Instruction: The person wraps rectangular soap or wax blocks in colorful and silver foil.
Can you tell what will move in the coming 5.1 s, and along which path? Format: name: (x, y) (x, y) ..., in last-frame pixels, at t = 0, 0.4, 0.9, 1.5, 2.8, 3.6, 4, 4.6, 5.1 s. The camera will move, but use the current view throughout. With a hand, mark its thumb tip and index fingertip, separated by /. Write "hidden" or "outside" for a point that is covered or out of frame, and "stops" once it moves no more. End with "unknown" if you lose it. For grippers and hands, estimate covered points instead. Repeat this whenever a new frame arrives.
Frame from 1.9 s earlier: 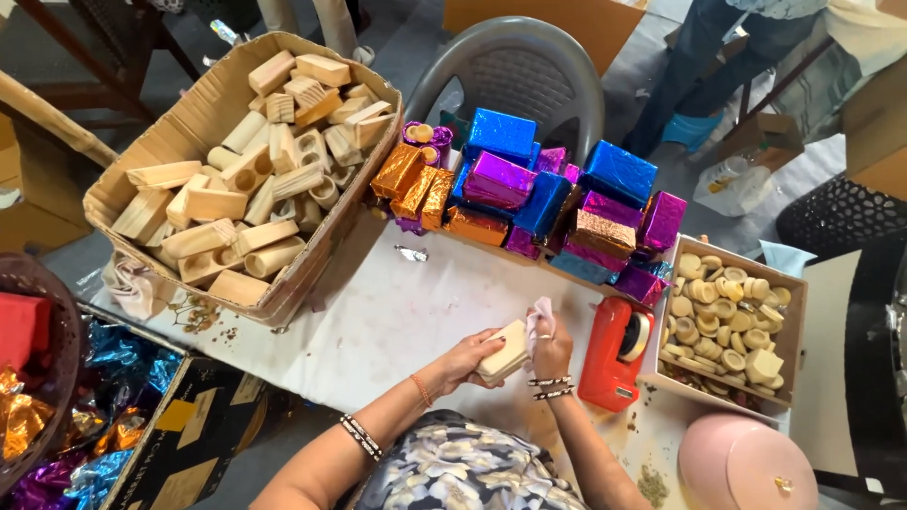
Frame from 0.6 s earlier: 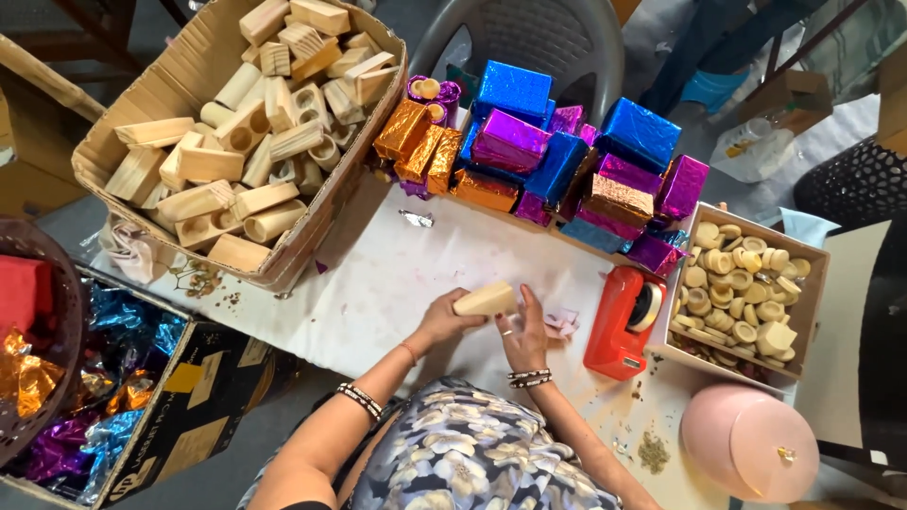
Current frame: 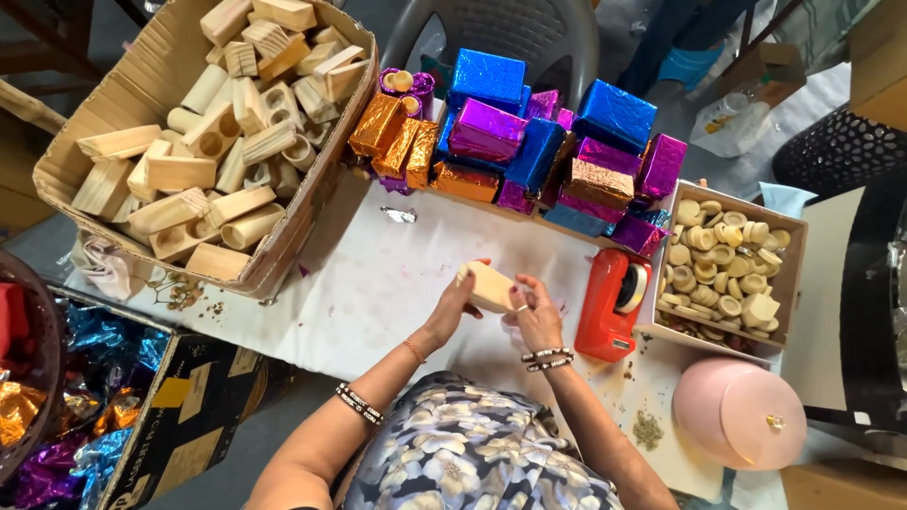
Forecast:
wooden box with swivel lid: (490, 286) (481, 291) (482, 297) (434, 292) (432, 300) (431, 299) (434, 299) stops
small round wooden caps: hidden hidden hidden hidden hidden hidden hidden (744, 262) (771, 272)
left hand: (470, 271)/(487, 261) (462, 271)/(476, 257) (469, 263)/(498, 295) (417, 267)/(446, 282) (416, 274)/(444, 294) stops
right hand: (515, 289)/(517, 279) (480, 313)/(502, 291) (511, 286)/(539, 245) (725, 264)/(727, 262) (719, 270)/(733, 262) (722, 276)/(743, 260) (716, 277)/(733, 270) (717, 274)/(730, 259) (766, 267)/(795, 257)

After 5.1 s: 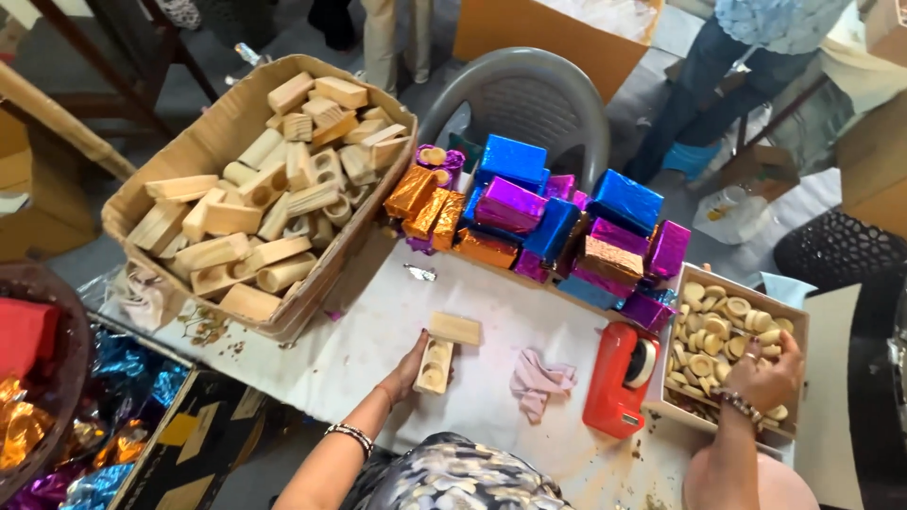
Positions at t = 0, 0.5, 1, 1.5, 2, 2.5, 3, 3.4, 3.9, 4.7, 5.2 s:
wooden box with swivel lid: (439, 358) (408, 312) (359, 332) (375, 378) (327, 383) (336, 325) (354, 318) (362, 318) stops
small round wooden caps: (758, 350) (561, 328) (458, 334) (388, 394) (368, 410) (412, 324) (395, 315) (362, 303) (345, 313) (369, 328) (371, 330)
left hand: (424, 330)/(451, 351) (397, 294)/(421, 304) (355, 310)/(376, 322) (380, 350)/(392, 371) (351, 361)/(352, 377) (333, 303)/(360, 316) (347, 289)/(380, 312) (353, 284)/(391, 307) (349, 282)/(384, 302) (358, 284)/(393, 306) (360, 285)/(398, 296)
right hand: (753, 344)/(780, 337) (553, 332)/(568, 319) (450, 344)/(452, 323) (391, 407)/(380, 387) (377, 421)/(359, 400) (424, 318)/(414, 320) (394, 323)/(395, 304) (356, 317)/(368, 291) (326, 342)/(345, 313) (382, 321)/(399, 291) (363, 345)/(363, 334)

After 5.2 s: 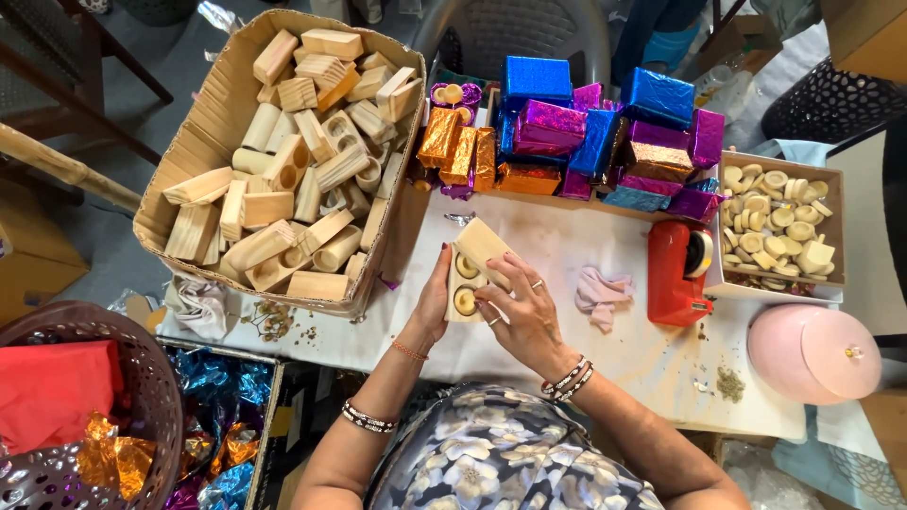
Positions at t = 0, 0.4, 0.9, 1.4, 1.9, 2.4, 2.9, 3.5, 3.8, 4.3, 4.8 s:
wooden box with swivel lid: (473, 275) (474, 280) (484, 297) (494, 300) (502, 290) (550, 292) (548, 285) stops
magenta foil sheet: outside outside outside outside outside outside outside outside outside outside (217, 501)
left hand: (444, 248)/(481, 250) (446, 249)/(482, 254) (495, 293)/(471, 267) (481, 321)/(487, 290) (488, 309)/(479, 286) (511, 294)/(496, 278) (462, 321)/(461, 314) (468, 323)/(464, 317) (377, 359)/(375, 354) (242, 468)/(225, 469) (276, 432)/(245, 447)
right hand: (481, 305)/(481, 294) (502, 283)/(503, 269) (498, 314)/(503, 298) (542, 340)/(547, 326) (579, 313)/(583, 283) (588, 317)/(591, 286) (597, 312)/(597, 281) (589, 299)/(589, 268) (586, 295)/(586, 265) (605, 264)/(624, 237) (583, 259)/(598, 233)

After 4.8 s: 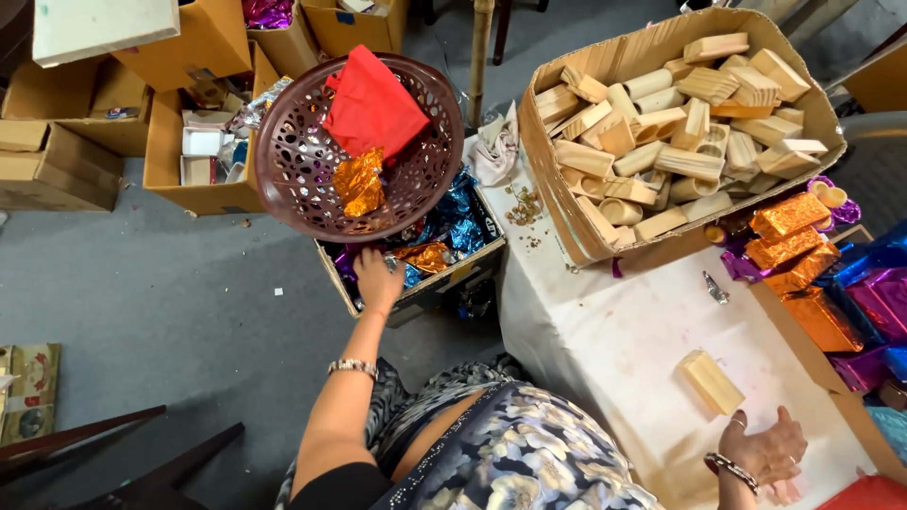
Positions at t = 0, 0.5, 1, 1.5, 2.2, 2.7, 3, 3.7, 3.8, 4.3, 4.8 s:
magenta foil sheet: (350, 261) (454, 238) (486, 270) (493, 277) (500, 282) (500, 291) (504, 287) (544, 263) (542, 261) (519, 278) (603, 270)
orange foil sheet: (422, 256) (422, 256) (422, 256) (422, 256) (452, 261) (448, 264) (449, 259) (484, 249) (484, 257) (468, 268) (434, 264)
left hand: (404, 265)/(380, 253) (452, 286)/(453, 258) (462, 323)/(475, 297) (449, 291)/(442, 267) (454, 269)/(439, 247) (431, 261)/(436, 256) (435, 262)/(441, 255) (468, 266)/(476, 225) (479, 269)/(491, 238) (466, 257)/(469, 256) (422, 274)/(426, 271)
right hand: (738, 416)/(780, 414) (592, 314)/(604, 296) (487, 301)/(479, 282) (488, 314)/(480, 293) (490, 323)/(483, 300) (483, 338)/(475, 309) (488, 336)/(480, 306) (544, 289)/(531, 274) (541, 287)/(528, 273) (505, 322)/(495, 295) (620, 309)/(597, 292)

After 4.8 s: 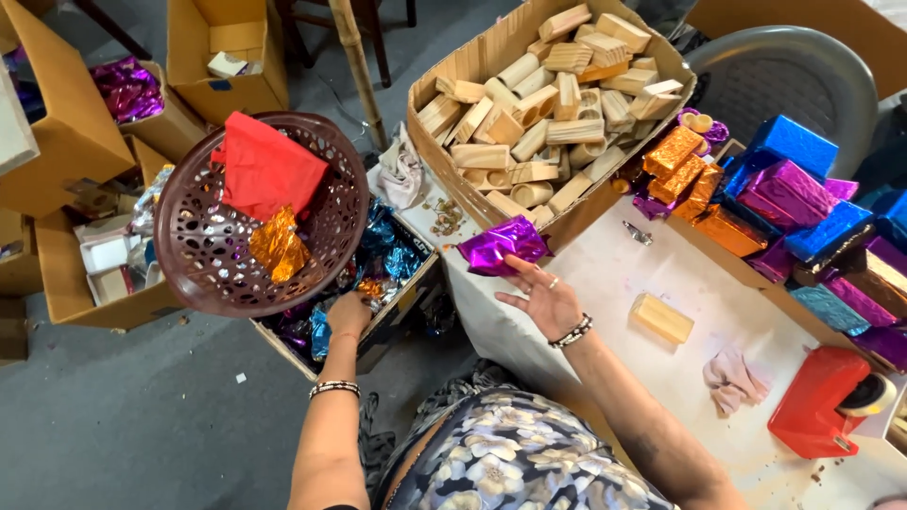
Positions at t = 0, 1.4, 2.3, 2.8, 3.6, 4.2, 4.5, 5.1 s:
magenta foil sheet: (503, 246) (763, 341) (643, 316) (673, 312) (768, 397) (751, 391) (731, 362) (734, 352)
orange foil sheet: (370, 290) (340, 307) (332, 297) (331, 323) hidden hidden hidden hidden
left hand: (363, 304)/(367, 299) (333, 314)/(318, 313) (341, 306)/(332, 305) (349, 271)/(339, 270) (754, 385)/(752, 382) (732, 378)/(729, 378) (727, 334)/(731, 327) (742, 337)/(735, 338)
right hand: (544, 273)/(520, 265) (825, 388)/(794, 361) (691, 346)/(667, 328) (725, 354)/(700, 331) (811, 426)/(783, 402) (750, 411)/(787, 384) (745, 377)/(747, 359) (745, 356)/(778, 334)

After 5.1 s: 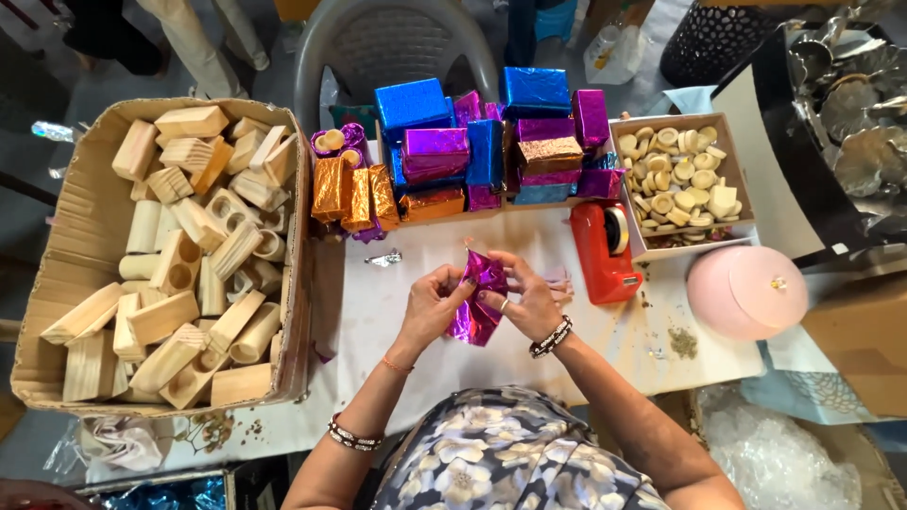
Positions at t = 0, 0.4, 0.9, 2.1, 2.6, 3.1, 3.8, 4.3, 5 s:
magenta foil sheet: (478, 297) (477, 299) (461, 311) (476, 322) (490, 311) (474, 313) (452, 304) (460, 303) (473, 268)
left hand: (472, 283)/(471, 286) (461, 284)/(462, 286) (446, 265)/(450, 269) (460, 280)/(460, 273) (366, 271)/(374, 269) (389, 297)/(384, 287) (447, 275)/(452, 275) (445, 282)/(450, 274) (397, 286)/(401, 282)
right hand: (485, 295)/(491, 255) (503, 273)/(496, 258) (478, 286)/(473, 265) (474, 268)/(479, 271) (502, 260)/(501, 265) (488, 263)/(490, 266) (476, 279)/(482, 256) (483, 278)/(489, 256) (512, 258)/(517, 255)

